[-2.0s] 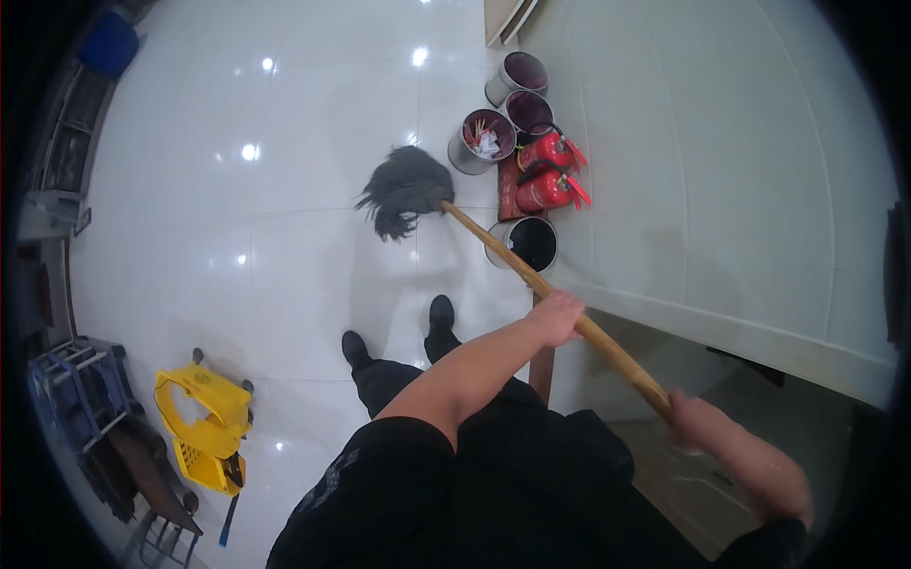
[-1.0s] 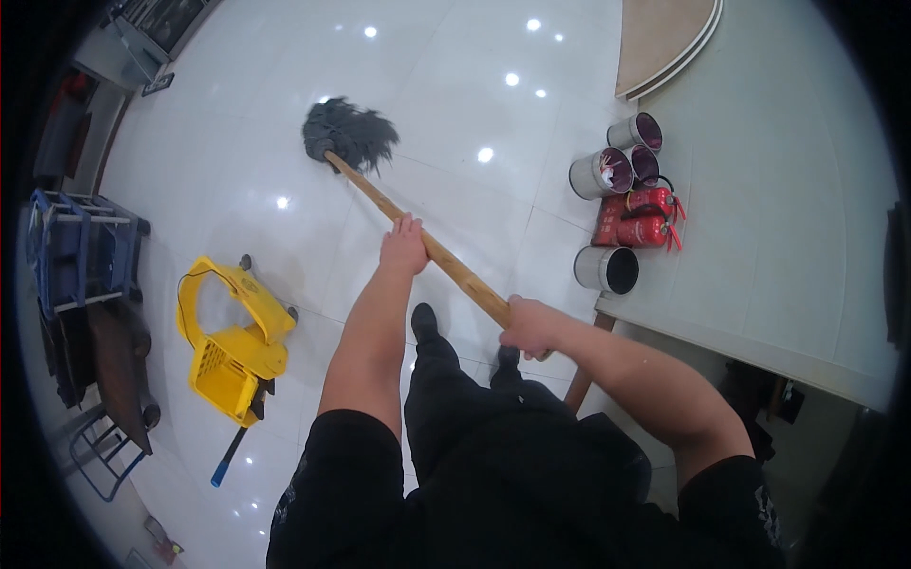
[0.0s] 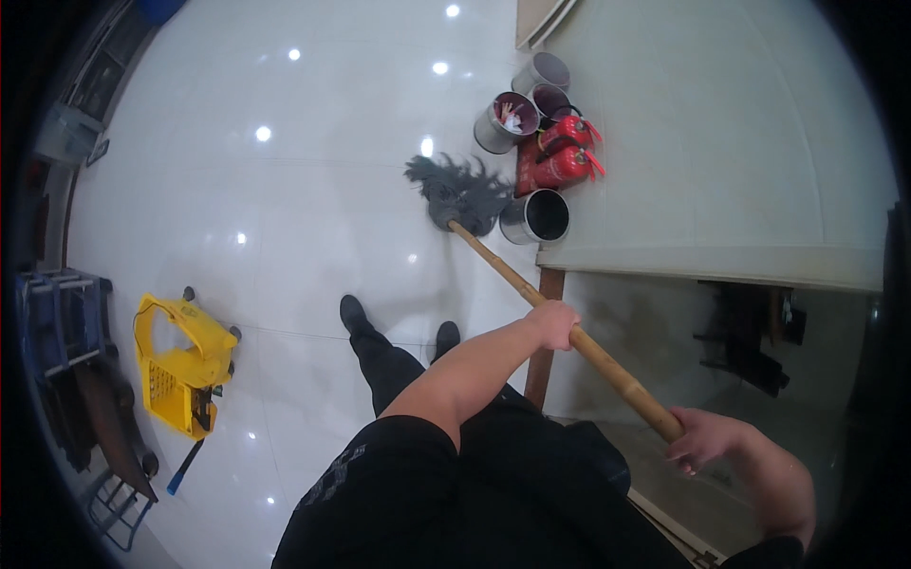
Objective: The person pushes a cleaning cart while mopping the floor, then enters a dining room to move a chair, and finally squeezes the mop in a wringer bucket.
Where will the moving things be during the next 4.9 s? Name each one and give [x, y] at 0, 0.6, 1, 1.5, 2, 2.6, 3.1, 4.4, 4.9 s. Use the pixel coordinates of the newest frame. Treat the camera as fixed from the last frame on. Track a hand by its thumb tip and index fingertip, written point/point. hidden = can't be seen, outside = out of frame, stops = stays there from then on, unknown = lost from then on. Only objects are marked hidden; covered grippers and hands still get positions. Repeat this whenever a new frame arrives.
wooden-handled grey string mop: [501, 266] [279, 218] [320, 190] [529, 239] [410, 264] [178, 238] [305, 250] [165, 228] [202, 306]
left hand: [568, 344]/[565, 332] [358, 265]/[354, 255] [396, 226]/[378, 198] [598, 296]/[593, 276] [513, 313]/[510, 303] [243, 258]/[234, 240] [428, 273]/[425, 263] [233, 230]/[233, 221] [284, 303]/[290, 298]
right hand: [669, 457]/[663, 434] [447, 349]/[451, 332] [510, 277]/[508, 260] [719, 376]/[717, 351] [666, 380]/[652, 366] [280, 283]/[287, 266] [558, 330]/[553, 297] [251, 263]/[258, 230] [304, 361]/[320, 347]

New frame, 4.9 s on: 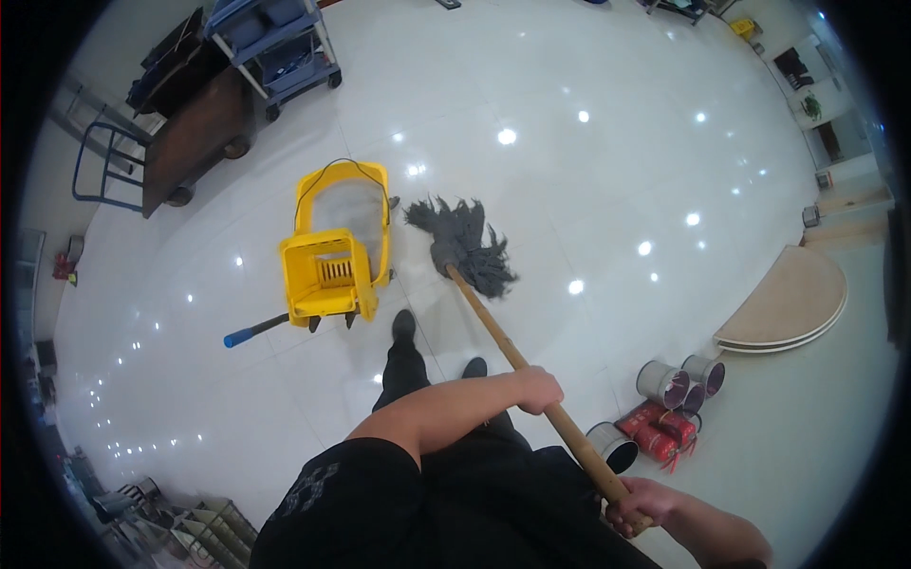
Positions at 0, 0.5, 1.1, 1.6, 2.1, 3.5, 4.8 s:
wooden-handled grey string mop: [492, 327] [407, 227] [411, 202] [462, 287] [434, 267] [318, 139] [291, 144]
yellow wheeled mop wringer bucket: [335, 248] [348, 242] [353, 248] [343, 282] [342, 299] [345, 303] [214, 315]
left hand: [541, 403]/[544, 403] [295, 318]/[290, 312] [281, 362]/[284, 365] [329, 409]/[330, 411] [338, 419]/[339, 420] [382, 437]/[381, 435] [222, 381]/[220, 387]
right hand: [619, 515]/[601, 498] [472, 361]/[473, 352] [502, 320]/[512, 298] [602, 422]/[609, 396] [587, 383]/[574, 364] [435, 139]/[438, 144] [352, 157]/[364, 161]

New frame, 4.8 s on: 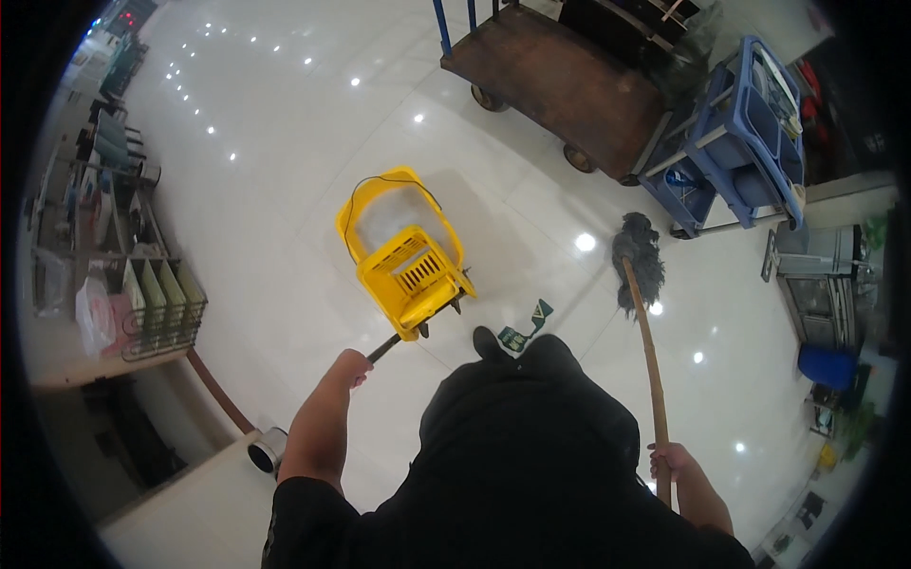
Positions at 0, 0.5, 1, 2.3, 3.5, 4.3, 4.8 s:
wooden-handled grey string mop: [645, 330] [627, 278] [509, 249] [445, 172] [421, 190] [473, 159] [384, 231]
yellow wheeled mop wringer bucket: [403, 253] [346, 167] [319, 105] [320, 64] [314, 60] [315, 58] [306, 57]
left hand: [371, 369]/[364, 374] [296, 268]/[289, 269] [283, 177]/[283, 176] [272, 109]/[273, 107] stops
right hand: [652, 453]/[649, 450] [614, 363]/[616, 367] [447, 341]/[455, 344] [358, 235]/[360, 240] [305, 297]/[311, 304] [406, 230]/[409, 236] [263, 343]/[259, 349]

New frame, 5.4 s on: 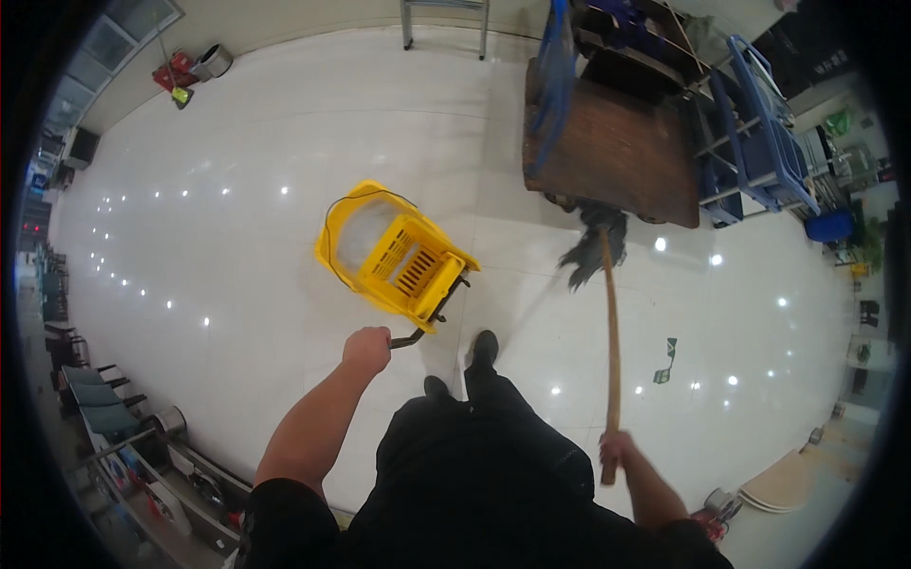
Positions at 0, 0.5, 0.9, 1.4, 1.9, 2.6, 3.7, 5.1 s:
wooden-handled grey string mop: [613, 313] [589, 320] [549, 403] [631, 352] [627, 361] [580, 431] [582, 425] hidden
yellow wheeled mop wringer bucket: [394, 256] [399, 253] [407, 249] [407, 244] [410, 236] [420, 234] stops
left hand: [382, 346]/[385, 346] [366, 326]/[369, 325] [365, 318]/[367, 315] [366, 335]/[367, 332] [364, 334]/[363, 329] outside outside [405, 398]/[406, 393]
right hand: [601, 441]/[601, 445] [559, 447]/[562, 450] [519, 539]/[517, 537] [601, 407]/[600, 410] [581, 430]/[583, 433] [601, 477]/[598, 460] [569, 466]/[581, 456] unknown

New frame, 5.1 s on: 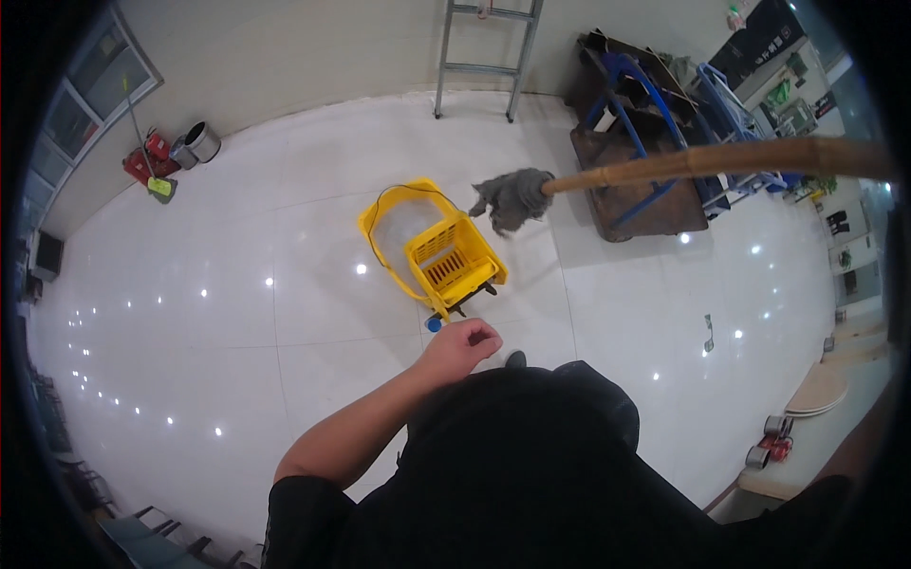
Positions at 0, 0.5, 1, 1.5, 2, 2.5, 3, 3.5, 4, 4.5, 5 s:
wooden-handled grey string mop: hidden hidden hidden [385, 151] [409, 154] [434, 163] [526, 197] [563, 283] hidden hidden hidden
left hand: [497, 344]/[495, 344] [384, 375]/[387, 377] [365, 421]/[370, 422] [387, 428]/[392, 428] [394, 428]/[398, 430] [398, 427]/[401, 430] [409, 471]/[410, 477] [350, 448]/[349, 448] [277, 481]/[283, 484] [236, 505]/[245, 509] [141, 467]/[147, 470]

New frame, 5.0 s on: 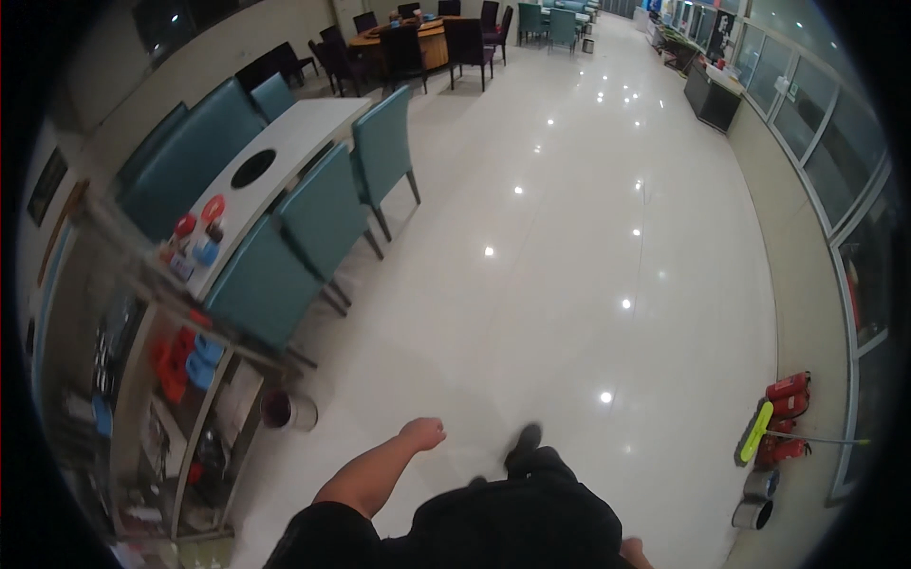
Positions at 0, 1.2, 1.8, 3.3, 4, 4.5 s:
purple dining chair: [404, 54] [404, 54] [404, 54] [480, 45] [462, 35] [472, 28]
purple dining chair: [468, 47] [468, 47] [468, 47] [468, 47] [484, 22] [491, 20]
left hand: [446, 441]/[440, 438] [499, 125]/[496, 130] [492, 91]/[489, 95] [498, 41]/[494, 45] [459, 31]/[456, 34] [482, 36]/[480, 36]
right hand: [624, 544]/[628, 546] [631, 203]/[633, 207] [590, 114]/[591, 116] [505, 22]/[507, 28] [491, 21]/[491, 24] [505, 20]/[505, 24]

